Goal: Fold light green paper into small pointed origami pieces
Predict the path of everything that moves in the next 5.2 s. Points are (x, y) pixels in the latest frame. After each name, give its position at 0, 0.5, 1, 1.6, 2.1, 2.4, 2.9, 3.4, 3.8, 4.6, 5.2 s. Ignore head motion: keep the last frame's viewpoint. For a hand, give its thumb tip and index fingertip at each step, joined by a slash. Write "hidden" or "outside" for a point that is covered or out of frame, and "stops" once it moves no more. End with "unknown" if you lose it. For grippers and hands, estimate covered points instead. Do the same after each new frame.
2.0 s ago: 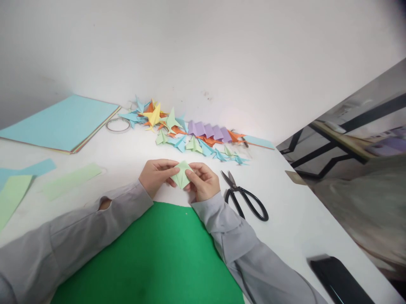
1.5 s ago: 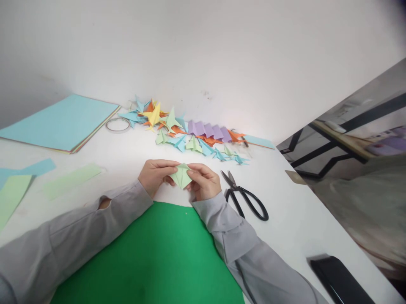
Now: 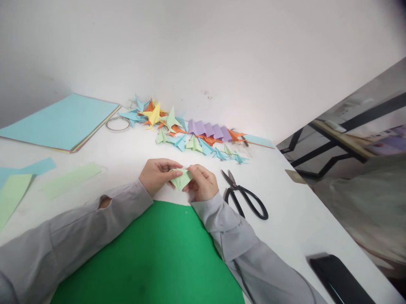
left hand: (186, 173)/(184, 168) (186, 169)/(183, 176) (187, 172)/(182, 179) (188, 177)/(185, 172) (189, 174)/(182, 176) (188, 174)/(179, 178) (187, 174)/(178, 178) (187, 171)/(178, 176) (185, 170)/(178, 176) (190, 184)/(182, 185) (187, 172)/(181, 185)
right hand: (188, 166)/(186, 173) (186, 167)/(187, 175) (182, 169)/(185, 180) (184, 168)/(185, 179) (185, 168)/(186, 183) (186, 168)/(185, 186) (187, 167)/(187, 182) (189, 165)/(194, 182) (188, 166)/(192, 181) (184, 168)/(188, 186) (184, 168)/(184, 184)

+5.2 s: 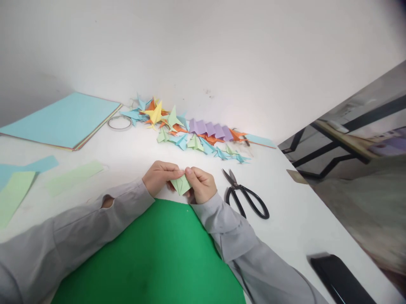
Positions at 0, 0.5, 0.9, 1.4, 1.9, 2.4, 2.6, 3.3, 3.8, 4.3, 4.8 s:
light green folded origami paper: (181, 184) (184, 181) (180, 173) (178, 172) (182, 171) (184, 171) (184, 172) (181, 171) (180, 171) (182, 171) (183, 174)
left hand: (188, 171)/(182, 183) (185, 176)/(188, 169) (182, 164)/(182, 164) (181, 158)/(177, 166) (179, 165)/(175, 164) (185, 165)/(175, 172) (187, 166)/(175, 175) (181, 172)/(184, 171) (181, 165)/(188, 169) (187, 173)/(184, 164) (185, 174)/(188, 170)
right hand: (186, 167)/(185, 183) (194, 162)/(186, 179) (182, 173)/(186, 175) (182, 172)/(184, 171) (188, 166)/(184, 169) (189, 165)/(184, 167) (188, 166)/(182, 167) (185, 170)/(188, 159) (186, 169)/(189, 167) (186, 167)/(189, 164) (187, 168)/(190, 169)

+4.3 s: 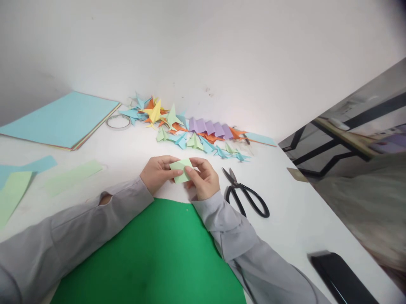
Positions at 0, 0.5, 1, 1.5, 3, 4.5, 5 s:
light green folded origami paper: (181, 170) (182, 173) (182, 173) (182, 173) (180, 174) (184, 179) (182, 175)
left hand: (186, 172)/(183, 163) (185, 173)/(187, 168) (186, 169)/(184, 168) (185, 168)/(184, 166) (179, 165)/(182, 163) (185, 173)/(188, 169) (183, 167)/(185, 163)
right hand: (185, 166)/(189, 162) (187, 166)/(189, 168) (185, 168)/(185, 164) (183, 168)/(182, 165) (187, 169)/(186, 163) (182, 171)/(185, 173) (187, 168)/(188, 165)

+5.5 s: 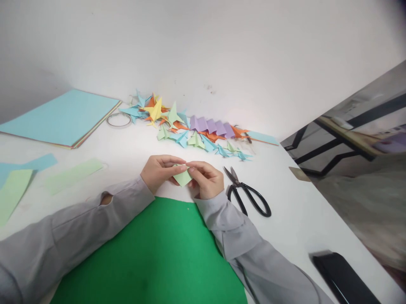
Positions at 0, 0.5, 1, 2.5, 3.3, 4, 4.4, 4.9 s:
light green folded origami paper: (183, 176) (181, 174) (182, 175) (185, 174) (182, 165) (188, 162) stops
left hand: (188, 167)/(186, 162) (188, 170)/(184, 161) (187, 169)/(183, 168) (186, 165)/(184, 155) (180, 161)/(181, 159) (185, 167)/(185, 163) (187, 170)/(184, 163) (187, 171)/(182, 167)
right hand: (189, 167)/(188, 164) (187, 165)/(189, 166) (187, 165)/(188, 169) (190, 161)/(191, 172) (179, 174)/(181, 162) (185, 167)/(186, 170) (188, 165)/(192, 168) (189, 165)/(193, 165)

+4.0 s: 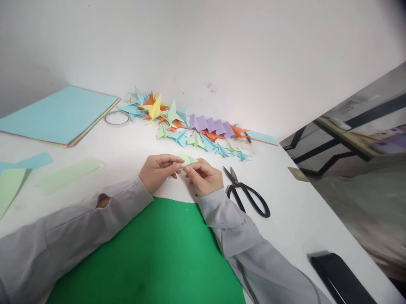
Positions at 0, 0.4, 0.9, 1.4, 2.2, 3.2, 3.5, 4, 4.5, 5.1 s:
left hand: (184, 167)/(184, 163) (186, 170)/(183, 162) (186, 171)/(181, 167) (186, 167)/(183, 169) (189, 176)/(184, 176) (193, 180)/(184, 178) (193, 180)/(183, 177) (191, 175)/(184, 179) (190, 179)/(186, 183) (193, 181)/(185, 186)
right hand: (184, 167)/(185, 170) (187, 164)/(191, 168) (188, 165)/(192, 164) (193, 166)/(198, 166) (192, 163)/(194, 162) (190, 164)/(200, 160) (191, 164)/(200, 160) (189, 165)/(198, 160) (187, 167)/(195, 162) (187, 166)/(195, 163)

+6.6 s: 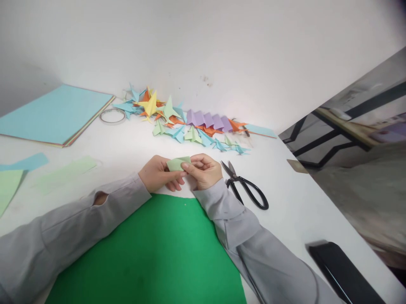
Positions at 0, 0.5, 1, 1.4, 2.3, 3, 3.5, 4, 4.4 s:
light green folded origami paper: (178, 164) (177, 163) (178, 164) (178, 164) (185, 161) stops
left hand: (192, 176)/(184, 180) (191, 175)/(183, 181) (191, 181)/(186, 181) (191, 183)/(189, 180) (182, 162)/(176, 164) (183, 162)/(176, 168) (178, 154)/(174, 166) (182, 158)/(175, 165) (179, 155)/(173, 163)
right hand: (182, 164)/(189, 162) (182, 163)/(186, 169) (186, 160)/(188, 171) (187, 157)/(188, 171) (178, 167)/(182, 168) (178, 167)/(181, 168) (178, 166)/(181, 173) (178, 165)/(180, 171) (178, 165)/(181, 169)

